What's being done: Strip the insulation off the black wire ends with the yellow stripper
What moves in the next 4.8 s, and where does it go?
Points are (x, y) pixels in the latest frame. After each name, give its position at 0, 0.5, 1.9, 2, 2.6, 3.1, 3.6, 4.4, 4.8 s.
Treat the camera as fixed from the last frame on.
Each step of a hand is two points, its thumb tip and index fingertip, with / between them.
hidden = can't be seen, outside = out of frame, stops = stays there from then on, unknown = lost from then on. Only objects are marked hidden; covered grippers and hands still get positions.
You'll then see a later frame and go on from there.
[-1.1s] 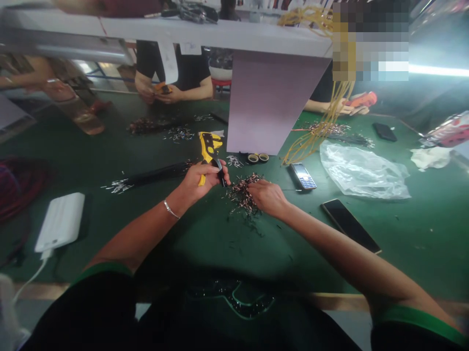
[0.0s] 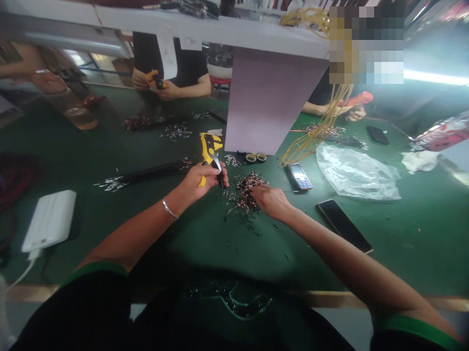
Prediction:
yellow and black wire stripper: (211, 155) (211, 154) (194, 142) (199, 145) (200, 146) (205, 149) (219, 161) (225, 171) (232, 176)
left hand: (218, 172)/(223, 166) (218, 172)/(223, 166) (208, 163)/(214, 155) (209, 164)/(214, 156) (211, 166)/(217, 158) (215, 169)/(221, 162) (223, 181)/(228, 174) (230, 193)/(234, 185) (233, 202)/(239, 192)
right hand: (258, 195)/(254, 197) (247, 180)/(242, 180) (220, 204)/(214, 201) (223, 204)/(215, 201) (223, 204)/(215, 200) (240, 232)/(231, 224) (260, 203)/(251, 195) (267, 214)/(258, 207) (265, 214)/(257, 211)

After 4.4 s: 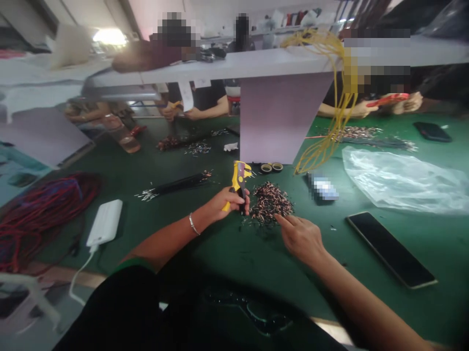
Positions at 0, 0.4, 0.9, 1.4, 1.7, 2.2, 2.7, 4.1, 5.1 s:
yellow and black wire stripper: (238, 181) (243, 186) (244, 187) (244, 184) (246, 186) (239, 176) (235, 173) (241, 179) (249, 185)
short black wire: hidden hidden hidden (277, 218) (285, 228) (289, 227) (307, 236) (306, 230) (295, 221)
left hand: (243, 203)/(247, 195) (245, 211)/(251, 202) (245, 215)/(253, 204) (245, 211)/(257, 203) (245, 211)/(260, 202) (239, 200)/(252, 192) (237, 198)/(250, 188) (242, 202)/(250, 194) (241, 212)/(258, 197)
right hand: (283, 225)/(275, 217) (280, 226)/(272, 222) (277, 228)/(269, 225) (277, 227)/(269, 223) (277, 226)/(269, 223) (282, 225)/(275, 223) (257, 234)/(254, 235) (302, 230)/(297, 226) (293, 219)/(292, 223)

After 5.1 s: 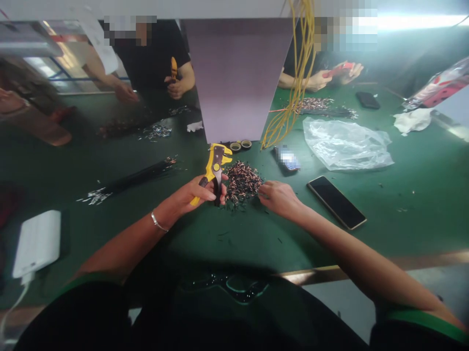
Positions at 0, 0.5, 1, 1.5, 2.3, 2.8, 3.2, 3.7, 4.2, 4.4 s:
yellow and black wire stripper: (215, 169) (215, 168) (217, 169) (217, 171) (214, 173) (216, 176) (220, 179) (223, 180) stops
short black wire: (265, 197) (262, 194) (259, 192) (270, 186) (271, 193) (270, 195) (270, 197) (269, 201) stops
left hand: (211, 199)/(227, 180) (211, 198)/(226, 180) (211, 199)/(225, 180) (213, 204)/(230, 180) (211, 207)/(232, 180) (213, 210)/(233, 183) (216, 213)/(235, 185) (224, 213)/(237, 187) (229, 212)/(238, 191) (229, 211)/(237, 193)
right hand: (264, 195)/(263, 198) (261, 193)/(260, 195) (259, 191)/(258, 194) (267, 184)/(264, 186) (264, 191)/(257, 193) (264, 192)/(258, 195) (263, 194)/(256, 196) (262, 197)/(255, 204) (261, 199)/(256, 208) (261, 199)/(256, 209)

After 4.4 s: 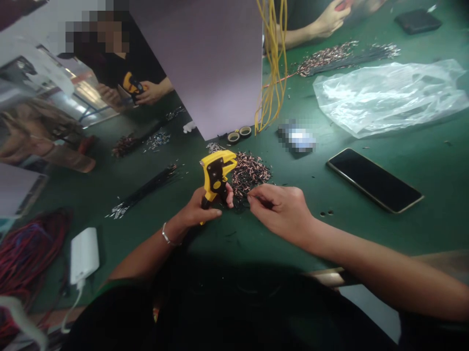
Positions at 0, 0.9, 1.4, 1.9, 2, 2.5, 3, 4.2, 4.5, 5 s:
short black wire: (261, 203) (261, 202) (260, 200) (265, 186) (273, 181) stops
left hand: (224, 214)/(232, 192) (228, 206)/(228, 196) (228, 204)/(225, 199) (223, 209)/(226, 196) (218, 211)/(227, 197) (210, 222)/(230, 207) (211, 222)/(229, 209) (221, 218)/(225, 211) (224, 217)/(226, 210) (217, 211)/(224, 202)
right hand: (256, 197)/(253, 208) (255, 198)/(253, 209) (255, 196)/(252, 206) (259, 188)/(256, 193) (261, 182)/(257, 185) (262, 179)/(258, 182) stops

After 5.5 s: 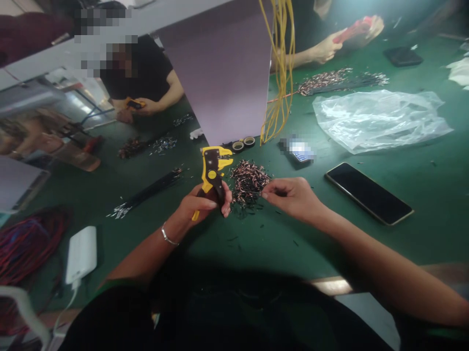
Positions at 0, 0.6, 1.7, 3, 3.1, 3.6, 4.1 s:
yellow and black wire stripper: (213, 176) (210, 178) (223, 191) (230, 193) stops
short black wire: (274, 195) (266, 204) (270, 197) (265, 213) (266, 213) (270, 222) (271, 223)
left hand: (214, 209)/(227, 193) (214, 210)/(226, 192) (226, 223)/(239, 200) (237, 224)/(245, 205) (237, 224)/(245, 206) (238, 219)/(238, 209) (238, 217)/(236, 212)
right hand: (264, 193)/(264, 199) (259, 205)/(257, 212) (262, 196)/(265, 204) (257, 203)/(260, 211) stops

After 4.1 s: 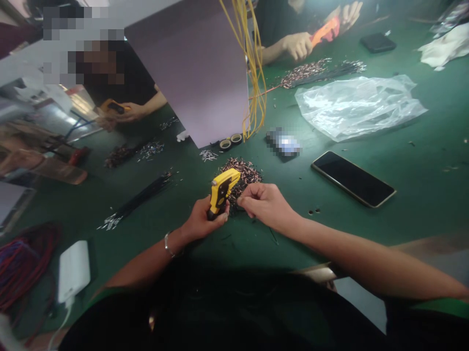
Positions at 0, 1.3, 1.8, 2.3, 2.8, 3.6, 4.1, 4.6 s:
yellow and black wire stripper: (221, 193) (213, 185) (210, 178) (214, 185) (217, 188) (219, 189) (221, 191) (221, 193)
short black wire: (259, 218) (257, 203) (270, 198) (267, 204) (260, 211) stops
left hand: (228, 216)/(227, 210) (212, 215)/(228, 195) (201, 216)/(223, 187) (211, 224)/(228, 192) (219, 229)/(232, 198) (226, 224)/(232, 202) (227, 221)/(231, 205) (230, 214)/(227, 210)
right hand: (242, 202)/(245, 208) (242, 188)/(244, 196) (250, 184)/(250, 188) (248, 189)/(251, 198) (243, 195)/(250, 208) stops

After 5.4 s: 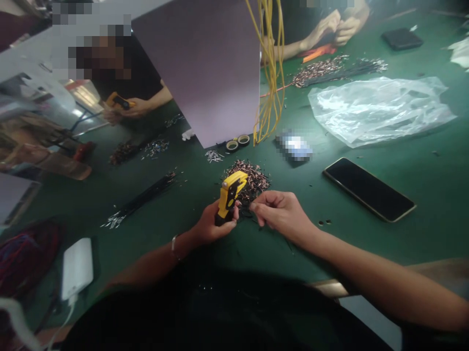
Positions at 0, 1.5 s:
yellow and black wire stripper: (229, 197) (218, 197)
short black wire: (271, 226) (276, 202)
left hand: (237, 225)/(237, 213) (211, 231)/(233, 213)
right hand: (250, 206)/(260, 220) (260, 192)/(258, 192)

